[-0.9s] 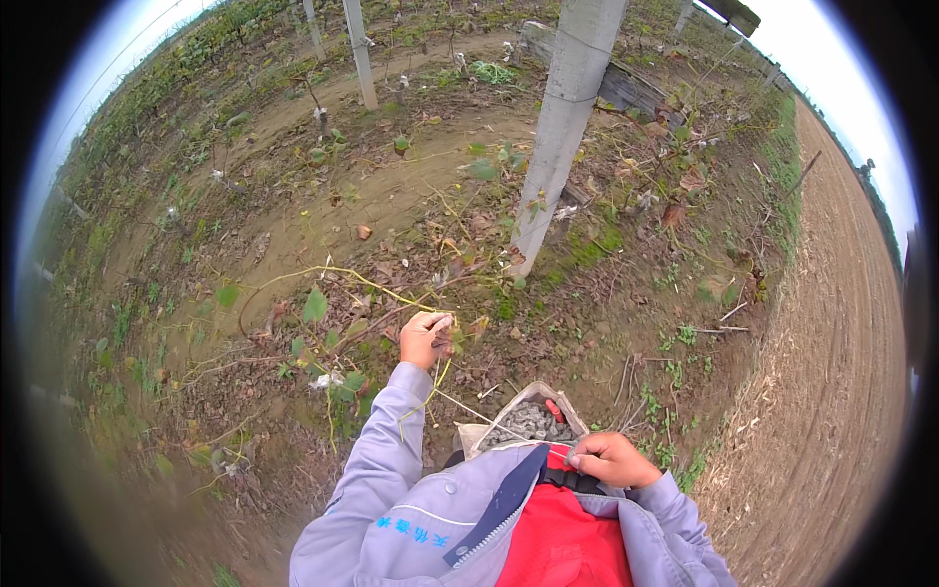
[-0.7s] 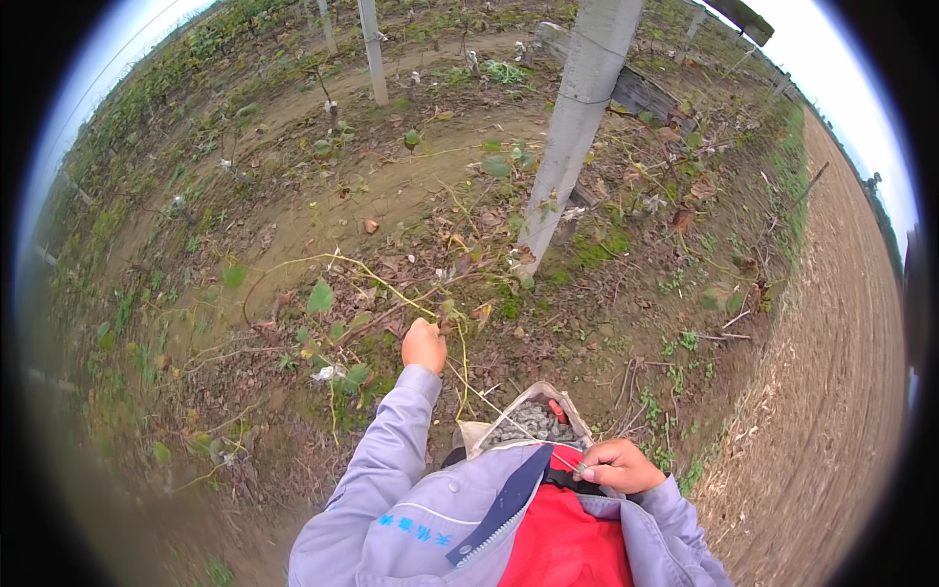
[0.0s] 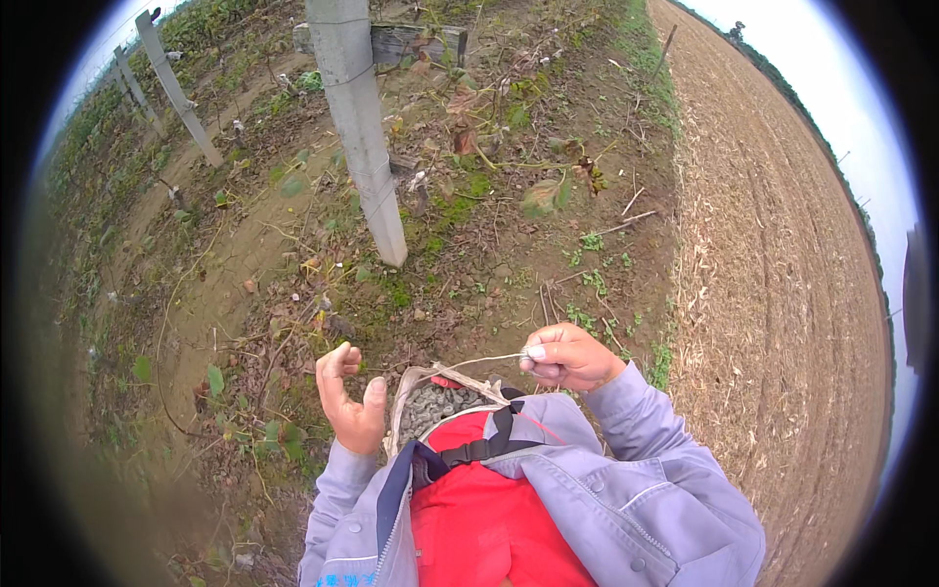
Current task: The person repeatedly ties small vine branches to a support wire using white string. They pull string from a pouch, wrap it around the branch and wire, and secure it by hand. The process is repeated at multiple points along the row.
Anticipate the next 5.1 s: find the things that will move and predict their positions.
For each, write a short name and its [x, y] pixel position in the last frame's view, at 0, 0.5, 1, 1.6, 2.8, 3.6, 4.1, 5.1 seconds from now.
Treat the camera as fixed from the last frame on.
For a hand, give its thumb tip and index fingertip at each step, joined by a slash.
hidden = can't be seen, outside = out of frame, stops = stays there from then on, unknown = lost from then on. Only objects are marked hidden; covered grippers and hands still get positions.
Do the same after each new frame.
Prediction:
white string: [487, 358] [504, 315] [493, 348] [468, 335] [484, 380] [484, 381] [482, 378] [506, 397]
left hand: [378, 374]/[349, 345] [488, 321]/[487, 321] [484, 344]/[480, 338] [458, 334]/[455, 331] [490, 393]/[481, 392] [471, 379]/[475, 375] [478, 380]/[482, 379] [488, 390]/[490, 387]
right hand: [535, 355]/[527, 369] [518, 303]/[507, 325] [500, 343]/[489, 352] [481, 348]/[479, 353] [499, 392]/[488, 390] [491, 380]/[476, 368] [499, 387]/[488, 382] [523, 394]/[512, 393]

